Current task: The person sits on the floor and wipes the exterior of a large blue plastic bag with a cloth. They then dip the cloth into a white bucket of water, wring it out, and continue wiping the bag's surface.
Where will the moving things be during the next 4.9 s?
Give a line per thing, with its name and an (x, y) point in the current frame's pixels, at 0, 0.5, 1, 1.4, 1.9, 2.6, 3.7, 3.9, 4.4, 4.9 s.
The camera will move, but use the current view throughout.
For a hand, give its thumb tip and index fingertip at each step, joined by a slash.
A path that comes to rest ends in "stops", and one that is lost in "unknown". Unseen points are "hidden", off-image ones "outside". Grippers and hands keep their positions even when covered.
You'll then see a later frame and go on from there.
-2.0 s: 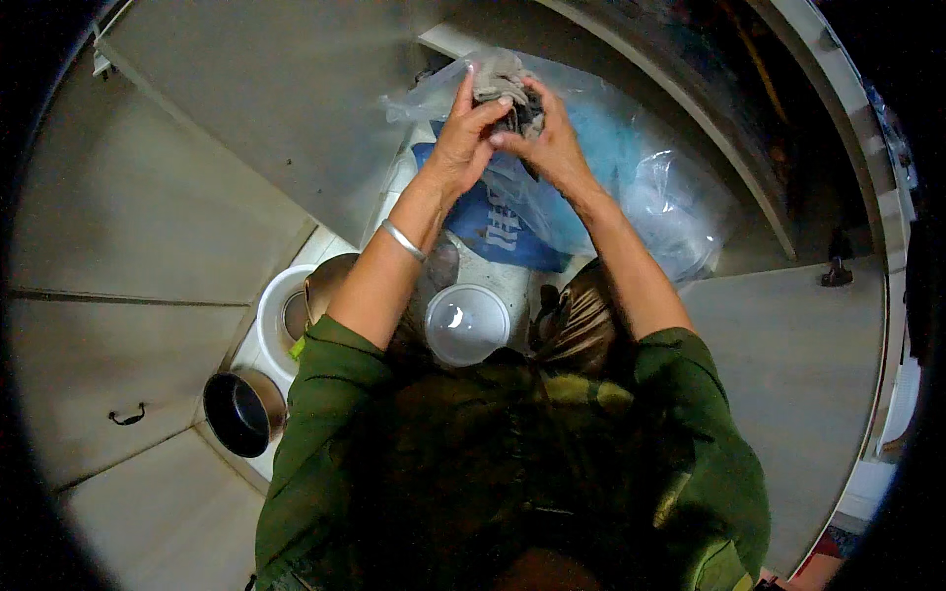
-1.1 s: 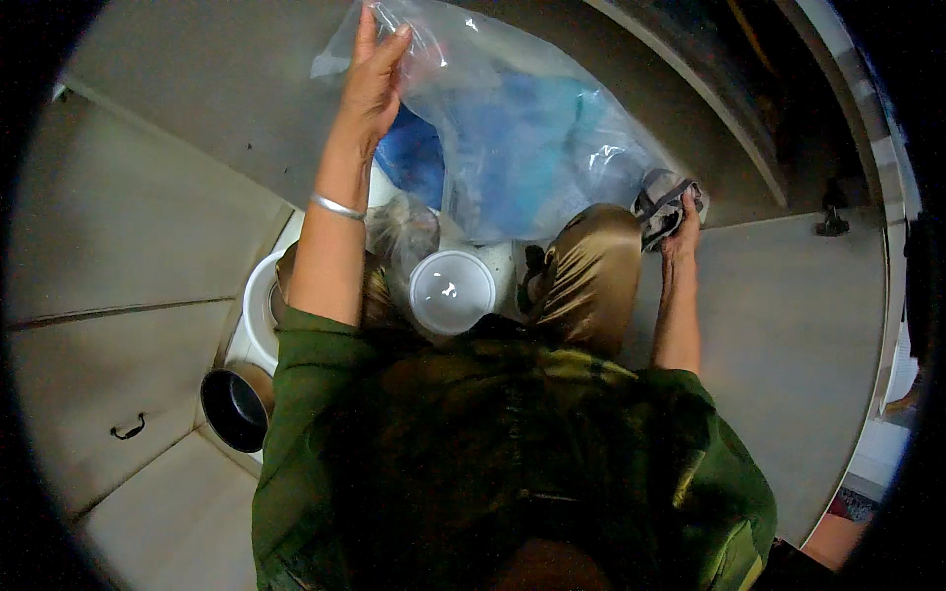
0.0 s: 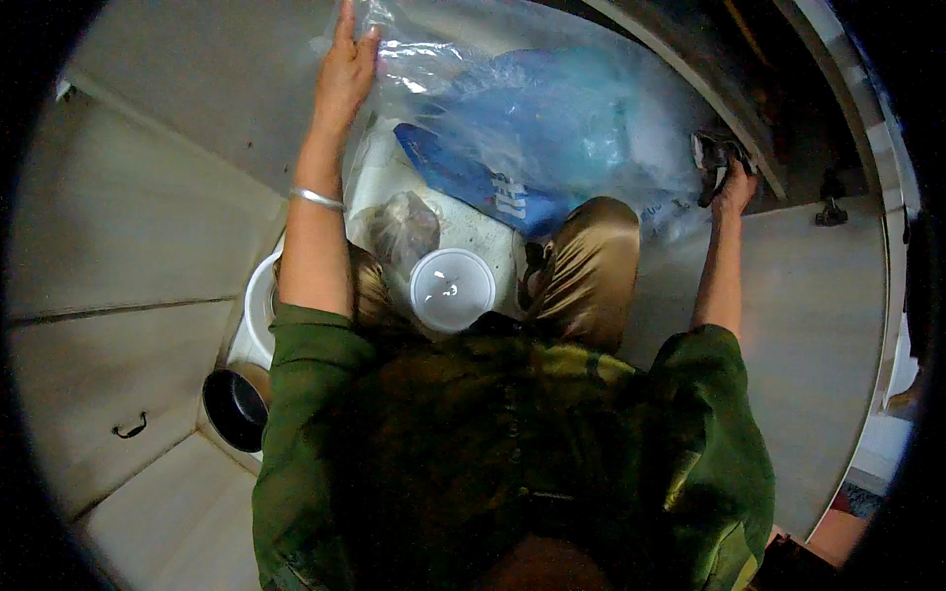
gray patterned cloth: (717, 163) (705, 162) (687, 163) (686, 161) (681, 147) (673, 152) (686, 144) (580, 45) (662, 117) (521, 64)
clear plastic sheet: (540, 111) (562, 99) (539, 115) (543, 120) (531, 110) (520, 128) (541, 104) (537, 100) (549, 112) (569, 108)
left hand: (376, 29)/outside (447, 23)/(396, 24) (420, 80)/(371, 68) (436, 121)/(430, 130) (379, 56)/(367, 54) (435, 54)/(430, 67) (513, 53)/(493, 23) (509, 68)/(487, 38) (504, 67)/(489, 35) (494, 59)/(488, 34)
right hand: (731, 157)/(743, 149) (723, 149)/(729, 149) (702, 147)/(706, 143) (701, 148)/(708, 147) (675, 148)/(694, 143) (664, 149)/(687, 155) (675, 124)/(683, 123) (570, 61)/(578, 50) (660, 117)/(668, 108) (544, 89)/(534, 65)

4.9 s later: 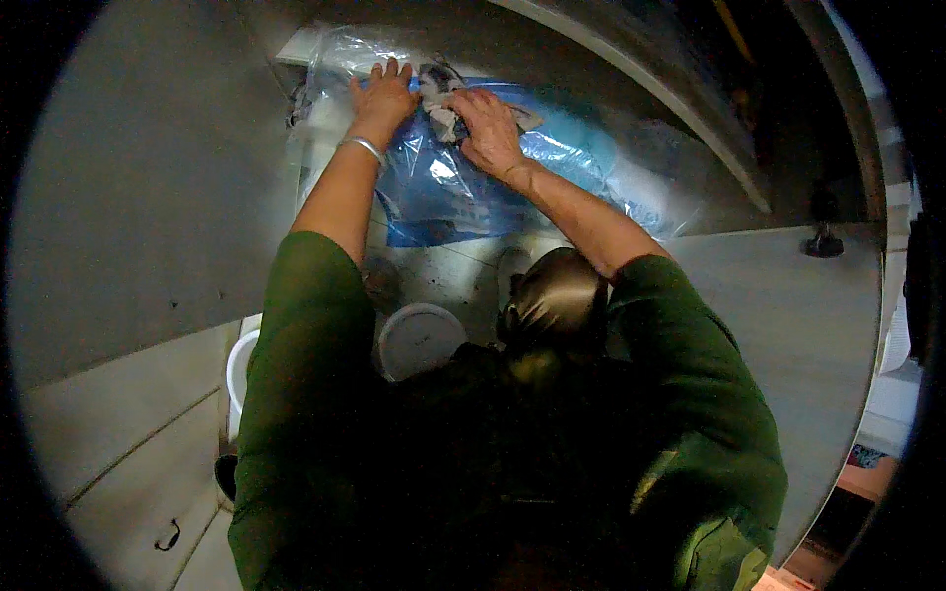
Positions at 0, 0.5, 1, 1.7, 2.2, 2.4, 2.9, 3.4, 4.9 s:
gray patterned cloth: (448, 100) (646, 130) (641, 105) (605, 95) (573, 88) (558, 85) (512, 120) (515, 89) (584, 153)
clear plastic sheet: (510, 140) (482, 140) (475, 134) (474, 142) (479, 153) (458, 144) (457, 131) (442, 131) (472, 155)
large blue printed plastic bag: (488, 163) (488, 163) (488, 163) (481, 158) (473, 166) (451, 161) (439, 142) (438, 150) (453, 165)
left hand: (417, 94)/(405, 64) (388, 86)/(388, 59) (394, 185)/(383, 157) (382, 164)/(362, 159) (363, 153)/(367, 155) (349, 140)/(350, 134) (340, 88)/(337, 86) (315, 120)/(317, 120) (284, 119)/(288, 119)
right hand: (478, 124)/(462, 99) (653, 156)/(660, 138) (650, 131)/(656, 117) (659, 147)/(663, 133) (646, 142)/(648, 128) (573, 106)/(573, 89) (538, 142)/(523, 106) (535, 102)/(524, 82) (600, 181)/(609, 162)

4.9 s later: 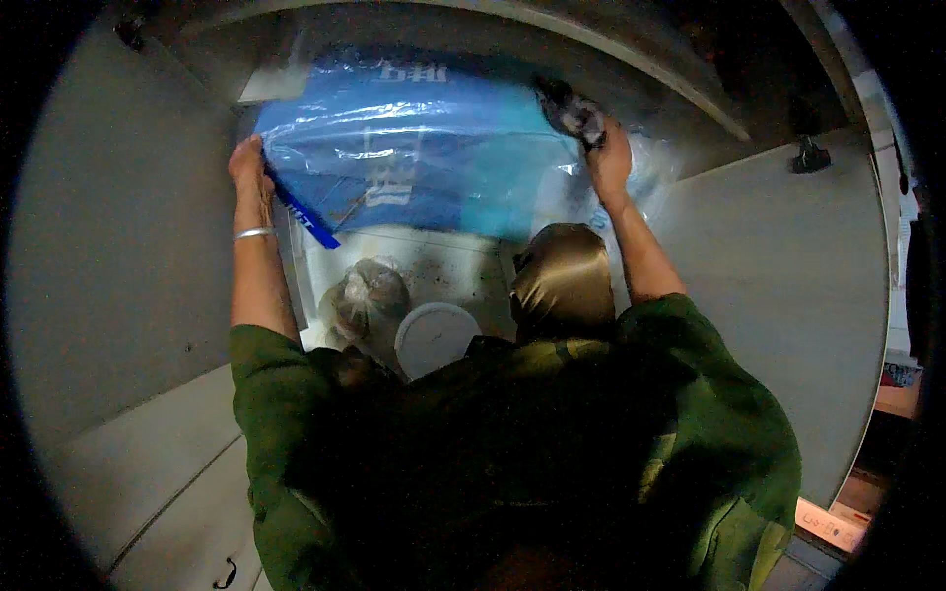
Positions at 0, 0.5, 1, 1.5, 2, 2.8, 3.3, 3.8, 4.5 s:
gray patterned cloth: (571, 111) (601, 74) (522, 46) (494, 94) (548, 104) (558, 75) (539, 101) (515, 133) (495, 59)
clear plastic sheet: (451, 133) (434, 131) (414, 139) (405, 141) (424, 131) (419, 140) (421, 125) (421, 125) (418, 132)
large blue printed plastic bag: (436, 148) (432, 154) (417, 161) (401, 165) (416, 150) (422, 153) (421, 148) (418, 154) (412, 153)
left hand: (255, 135)/(260, 135) (258, 133)/(261, 134) (276, 133)/(275, 139) (261, 124)/(265, 127) (268, 122)/(272, 125) (279, 120)/(280, 123) (292, 143)/(279, 140) (276, 147)/(279, 148) (273, 139)/(277, 138)
right hand: (594, 138)/(600, 116) (619, 98)/(628, 81) (517, 58)/(520, 35) (537, 113)/(527, 88) (580, 126)/(580, 98) (566, 84)/(574, 77) (567, 52)/(572, 39) (550, 146)/(542, 115) (493, 68)/(493, 51)

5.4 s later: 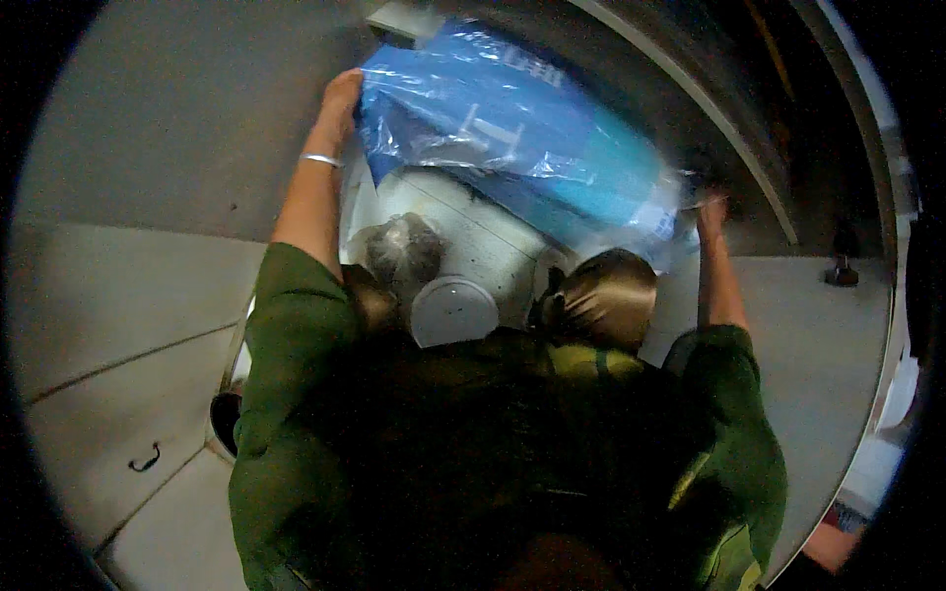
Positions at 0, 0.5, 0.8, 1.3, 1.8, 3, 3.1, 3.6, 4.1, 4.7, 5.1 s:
gray patterned cloth: (696, 185) (563, 70) (417, 59) (541, 81) (625, 171) (628, 168) (626, 170) hidden hidden (553, 74) (699, 186)
clear plastic sheet: (525, 133) (516, 116) (566, 117) (580, 132) (541, 118) (529, 116) (531, 110) (566, 93) (573, 109) (581, 130) (589, 130)
large blue printed plastic bag: (517, 133) (493, 120) (500, 106) (484, 103) (500, 114) (506, 120) (508, 117) (544, 104) (551, 118) (561, 130) (568, 128)
left hand: (365, 71)/(373, 72) (367, 66)/(372, 67) (370, 63)/(378, 63) (356, 31)/(367, 30) (355, 39)/(360, 43) (413, 64)/(363, 38) (427, 84)/(387, 46) (447, 2)/(434, 4) (503, 44)/(497, 5) (516, 74)/(501, 43) (513, 73)/(505, 43)
right hand: (698, 193)/(707, 182) (577, 40)/(574, 39) (420, 44)/(421, 37) (576, 102)/(571, 82) (624, 157)/(642, 134) (632, 139)/(645, 131) (635, 138)/(645, 133) (685, 123)/(693, 119) (657, 100)/(668, 100) (552, 85)/(553, 68) (692, 185)/(700, 175)

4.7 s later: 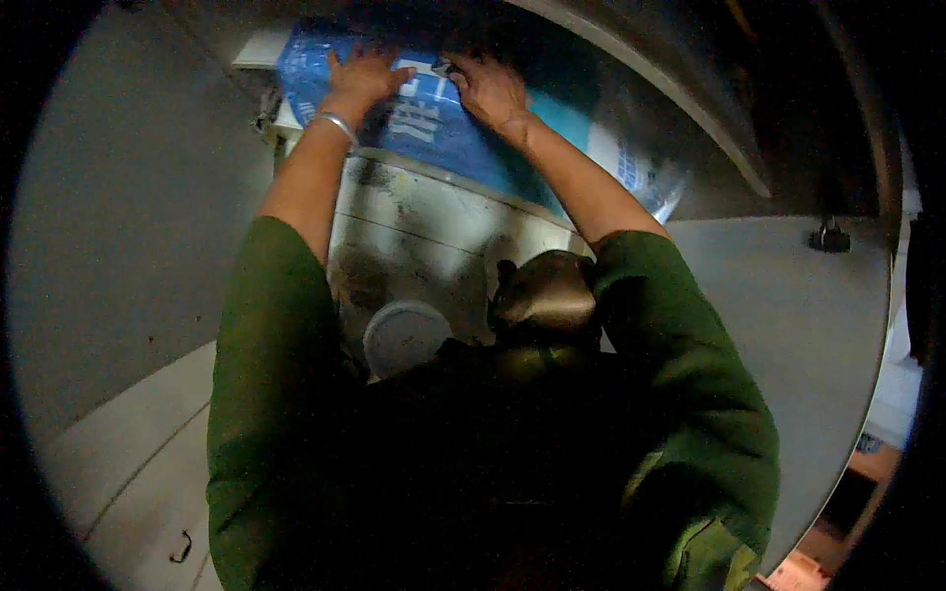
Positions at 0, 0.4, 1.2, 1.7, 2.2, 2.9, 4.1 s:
gray patterned cloth: (452, 65) (634, 144) (532, 95) (496, 89) (441, 57) (351, 47) (328, 62)
clear plastic sheet: (495, 115) (503, 113) (495, 117) (491, 109) (463, 98) (457, 93) (451, 89)
large blue printed plastic bag: (473, 121) (481, 116) (473, 123) (473, 114) (444, 116) (438, 112) (431, 110)
left hand: (413, 74)/(392, 44) (410, 74)/(396, 42) (419, 59)/(402, 32) (572, 132)/(570, 91) (488, 89)/(496, 75) (340, 58)/(356, 36) (349, 64)/(348, 49)
right hand: (453, 77)/(451, 58) (626, 145)/(633, 132) (533, 92)/(557, 84) (608, 122)/(618, 108) (516, 105)/(528, 85) (539, 119)/(548, 95) (562, 134)/(552, 112)

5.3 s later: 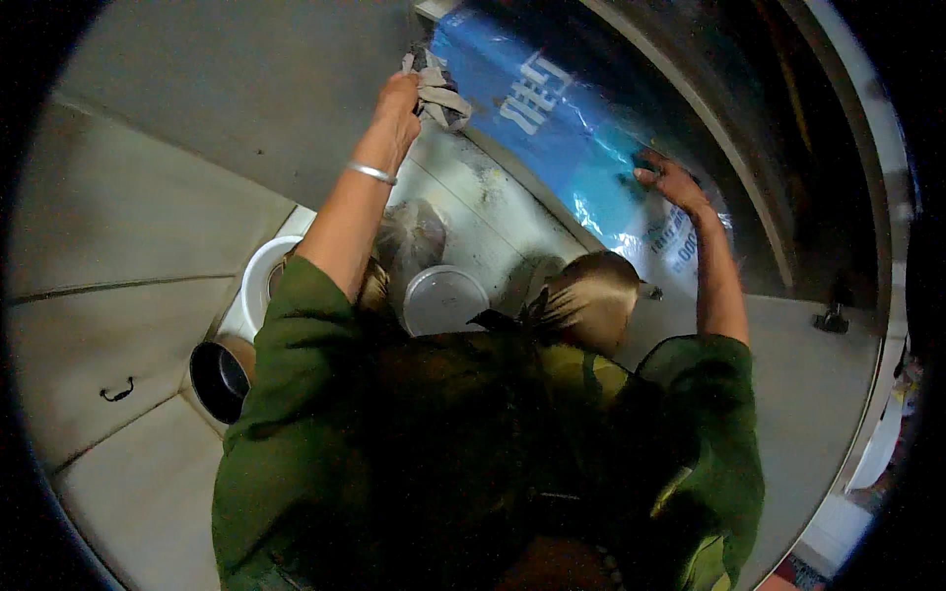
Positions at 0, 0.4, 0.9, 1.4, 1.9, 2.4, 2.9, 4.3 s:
gray patterned cloth: (436, 89) (527, 149) (633, 112) (609, 114) (707, 236) (616, 133) (633, 124) (662, 163)
clear plastic sheet: (591, 140) (596, 144) (596, 144) (594, 152) (583, 144) (580, 137) (582, 137) (562, 125)
left hand: (423, 74)/(431, 68) (519, 138)/(526, 124) (515, 103)/(522, 73) (544, 104)/(548, 79) (546, 99)/(552, 81) (545, 96)/(557, 81) (492, 145)/(485, 142) (484, 117)/(500, 114)
right hand: (645, 173)/(649, 157) (581, 174)/(587, 149) (620, 108)/(640, 94) (598, 133)/(605, 114) (707, 230)/(721, 223) (616, 148)/(623, 123) (635, 128)/(636, 113) (600, 137)/(608, 119)

